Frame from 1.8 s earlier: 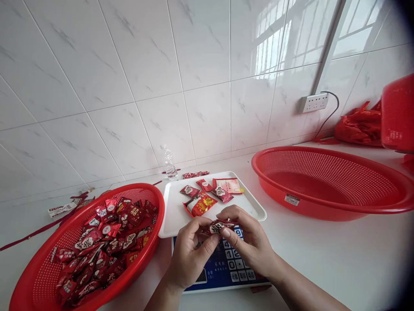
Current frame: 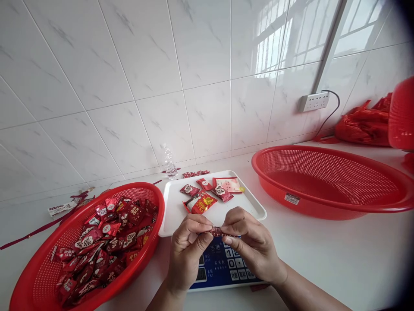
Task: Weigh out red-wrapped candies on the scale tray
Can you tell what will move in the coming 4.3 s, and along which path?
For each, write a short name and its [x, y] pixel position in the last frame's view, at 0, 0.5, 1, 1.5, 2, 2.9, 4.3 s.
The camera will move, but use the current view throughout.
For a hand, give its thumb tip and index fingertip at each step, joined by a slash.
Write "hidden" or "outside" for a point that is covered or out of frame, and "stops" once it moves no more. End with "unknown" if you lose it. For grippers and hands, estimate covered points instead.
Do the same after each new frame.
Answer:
dark red candy packet with white label: [217, 232] [218, 235] [218, 234] [220, 233] [216, 234] [212, 230] [224, 199]
left hand: [207, 233]/[209, 233] [213, 237]/[216, 236] [213, 236]/[216, 235] [212, 232]/[217, 230] [216, 237]/[219, 228] [200, 224]/[204, 237] [197, 222]/[203, 223]
right hand: [226, 235]/[223, 238] [221, 240]/[217, 236] [222, 236]/[218, 236] [218, 237]/[212, 229] [225, 232]/[220, 234] [221, 230]/[224, 245] [226, 201]/[230, 207]

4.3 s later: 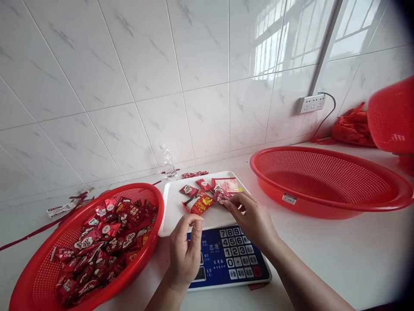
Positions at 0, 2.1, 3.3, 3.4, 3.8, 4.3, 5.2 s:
dark red candy packet with white label: [223, 199] [216, 218] stops
small red candy packet: [203, 185] [203, 185] [203, 185] [203, 185] [203, 185] [203, 185] [237, 163]
left hand: [197, 221]/[203, 222] [181, 216]/[184, 209] [182, 218]/[187, 213] [182, 217]/[187, 213] [183, 218]/[189, 214] [185, 220]/[190, 215] [185, 220]/[192, 217]

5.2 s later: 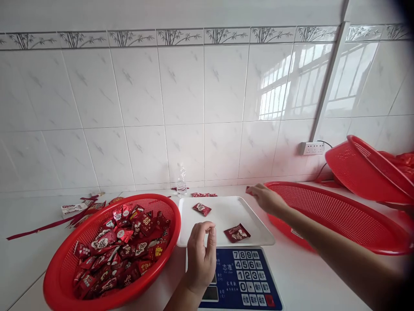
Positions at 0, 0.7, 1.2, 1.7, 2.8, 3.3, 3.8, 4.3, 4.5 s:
dark red candy packet with white label: [202, 209] [202, 209] [224, 197] hidden hidden hidden hidden hidden hidden
left hand: [211, 229]/[216, 228] [211, 229]/[216, 227] [211, 229]/[216, 228] [213, 230]/[218, 230] [214, 232]/[220, 231] [209, 235]/[214, 231] [136, 236]/[121, 231] [158, 224]/[153, 220] [162, 248]/[155, 237]
right hand: [253, 193]/[246, 194] [209, 206]/[206, 202] [230, 203]/[222, 203] [264, 206]/[259, 202] [242, 216]/[238, 208] [236, 237]/[232, 231] stops

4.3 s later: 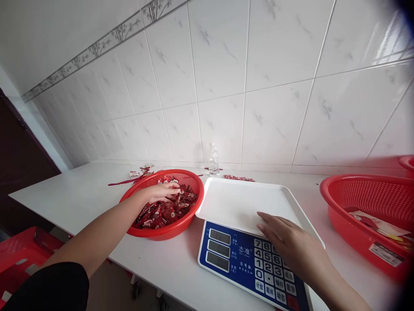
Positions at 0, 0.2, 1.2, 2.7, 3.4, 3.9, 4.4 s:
red candy packet with white emblem: hidden hidden [217, 182] [266, 204] stops
red candy packet with white emblem: hidden [180, 204] [207, 175] [243, 200] stops
long bright red candy packet: hidden hidden hidden hidden [177, 197] [222, 203] [238, 208]
small dark red candy packet: hidden hidden hidden hidden [171, 197] [214, 194] [227, 187]
left hand: [182, 194]/[180, 190] [183, 213]/[182, 203] [220, 185]/[216, 183] [180, 212]/[177, 197] [182, 195]/[177, 192] [223, 189]/[221, 181] [235, 186]/[231, 179]

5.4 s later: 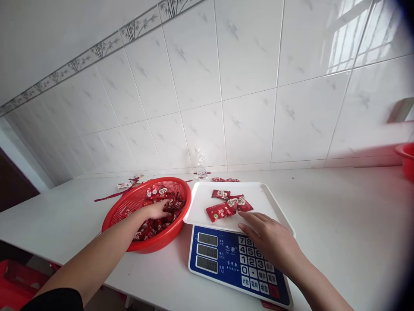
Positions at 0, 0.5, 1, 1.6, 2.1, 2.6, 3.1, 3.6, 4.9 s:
red candy packet with white emblem: [244, 204] [244, 204] [244, 204] [244, 204] [244, 204] [240, 194] hidden hidden hidden
red candy packet with white emblem: [232, 204] [232, 204] [232, 204] [232, 204] [232, 204] [232, 204] [232, 204] [232, 204] [240, 197]
dark red candy packet with white label: hidden hidden [174, 184] [236, 202] [237, 203] [237, 203] [237, 203] [237, 203] hidden
left hand: [171, 216]/[171, 204] [172, 216]/[177, 207] [177, 188]/[178, 189] [242, 210]/[234, 194] [203, 215]/[198, 199] [197, 210]/[190, 194] [199, 212]/[193, 196] [195, 208]/[192, 195] [195, 208]/[193, 195]
right hand: [242, 222]/[238, 214] [242, 223]/[237, 214] [243, 222]/[237, 214] [244, 222]/[239, 214] [248, 211]/[244, 204] [247, 200]/[240, 196] [302, 186]/[297, 180] [244, 196]/[239, 193] [250, 198]/[238, 193]

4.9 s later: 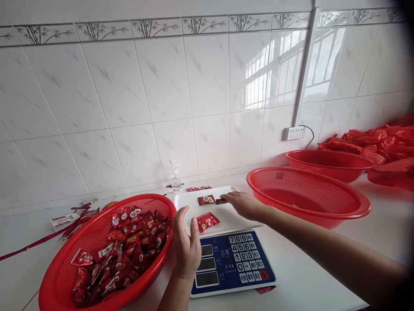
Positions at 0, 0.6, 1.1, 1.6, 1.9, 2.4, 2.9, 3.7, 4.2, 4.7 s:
red candy packet with white emblem: [221, 201] [269, 184] hidden hidden hidden hidden hidden hidden hidden hidden
small dark red candy packet: [206, 200] [206, 200] [206, 200] [204, 199] [220, 196] hidden hidden hidden hidden hidden
left hand: [192, 220]/[188, 207] [193, 221]/[189, 208] [193, 220]/[189, 208] [193, 220]/[188, 207] [192, 220]/[188, 208] [194, 221]/[189, 208] [193, 220]/[189, 208] [197, 223]/[194, 210] [209, 226]/[208, 212] [149, 221]/[148, 220]
right hand: [231, 200]/[220, 198] [276, 186]/[270, 184] [237, 191]/[233, 186] [209, 204]/[203, 200] [226, 199]/[221, 194] [262, 188]/[260, 184] [209, 229]/[198, 221] [247, 196]/[244, 190] [219, 222]/[216, 218] [221, 224]/[216, 220]

